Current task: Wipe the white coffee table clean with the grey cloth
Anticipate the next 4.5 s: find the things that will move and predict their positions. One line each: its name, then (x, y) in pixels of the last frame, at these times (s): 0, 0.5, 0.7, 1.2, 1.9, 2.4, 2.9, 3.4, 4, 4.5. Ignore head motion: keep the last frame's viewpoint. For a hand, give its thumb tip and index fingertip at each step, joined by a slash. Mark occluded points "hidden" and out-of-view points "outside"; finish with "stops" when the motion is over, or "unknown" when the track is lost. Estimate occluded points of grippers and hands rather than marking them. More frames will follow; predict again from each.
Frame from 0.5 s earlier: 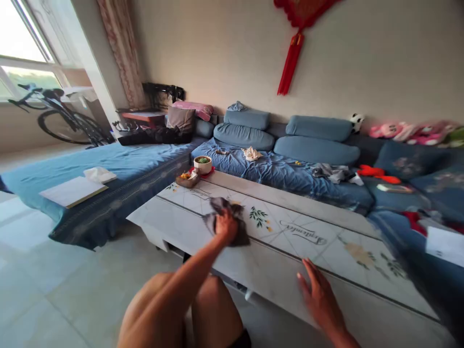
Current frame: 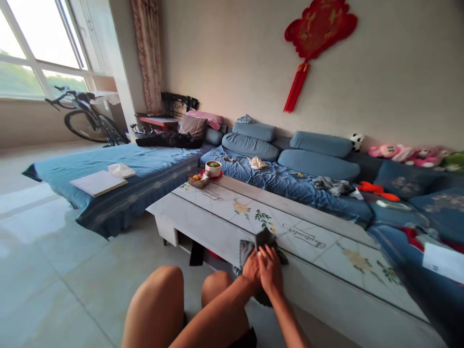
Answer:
grey cleaning cloth: (261, 259) (203, 232) (234, 246) (317, 302) (270, 235) (309, 253) (284, 233) (266, 218) (294, 216) (254, 210)
right hand: (261, 252)/(258, 247) (207, 231)/(205, 226) (241, 249)/(237, 239) (333, 305)/(339, 294) (263, 225)/(261, 222) (297, 234)/(293, 231) unknown

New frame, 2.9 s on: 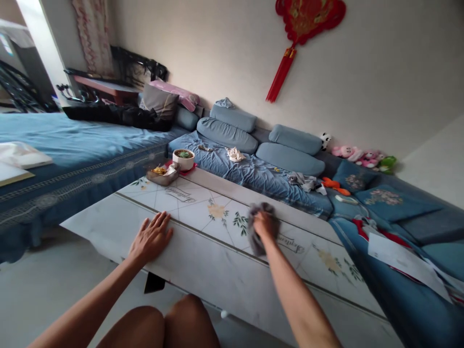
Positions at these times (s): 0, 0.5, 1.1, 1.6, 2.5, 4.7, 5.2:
grey cleaning cloth: (264, 240) (244, 222) (273, 217) (231, 213) (245, 292) (247, 199) (238, 274)

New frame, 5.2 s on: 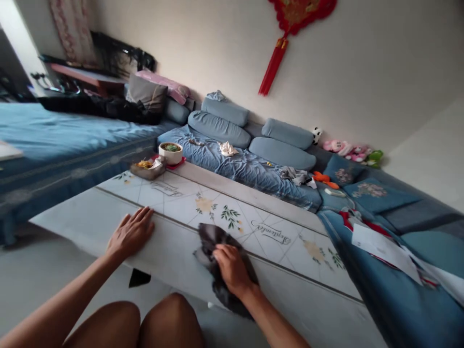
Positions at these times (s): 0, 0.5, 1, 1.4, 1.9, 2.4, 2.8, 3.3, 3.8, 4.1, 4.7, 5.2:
grey cleaning cloth: (223, 266) (265, 246) (260, 302) (233, 285) (233, 292) (163, 258) (222, 285) (208, 280) (167, 261) (224, 295) (237, 293) (226, 234)
right hand: (218, 255)/(211, 255) (257, 225)/(261, 231) (243, 278)/(248, 289) (222, 258)/(223, 269) (206, 293)/(222, 296) (134, 263)/(149, 262) (198, 284)/(213, 290) (181, 284)/(197, 286) (141, 265)/(156, 267) (198, 296)/(215, 300) (219, 277)/(231, 285) (218, 217)/(223, 221)

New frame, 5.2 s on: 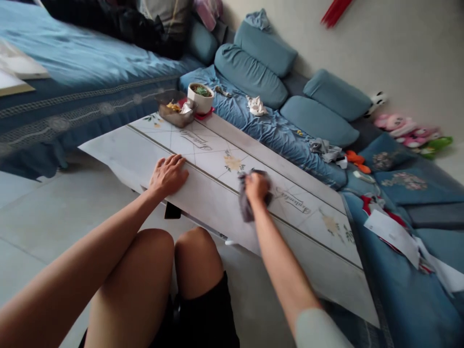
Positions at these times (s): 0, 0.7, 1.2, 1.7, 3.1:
grey cleaning cloth: (254, 194) (319, 218) (277, 211) (295, 178) (224, 211)
right hand: (249, 178)/(252, 183) (315, 205)/(316, 203) (271, 199)/(268, 190) (293, 167)/(293, 166) (221, 200)/(219, 188)

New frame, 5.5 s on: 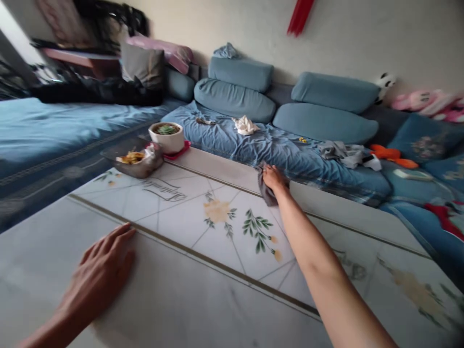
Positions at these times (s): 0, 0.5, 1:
grey cleaning cloth: (271, 186) (200, 176) (261, 309)
left hand: (129, 249)/(137, 231) (132, 249)/(142, 232) (86, 274)/(115, 258)
right hand: (264, 171)/(263, 168) (187, 169)/(187, 162) (248, 300)/(236, 277)

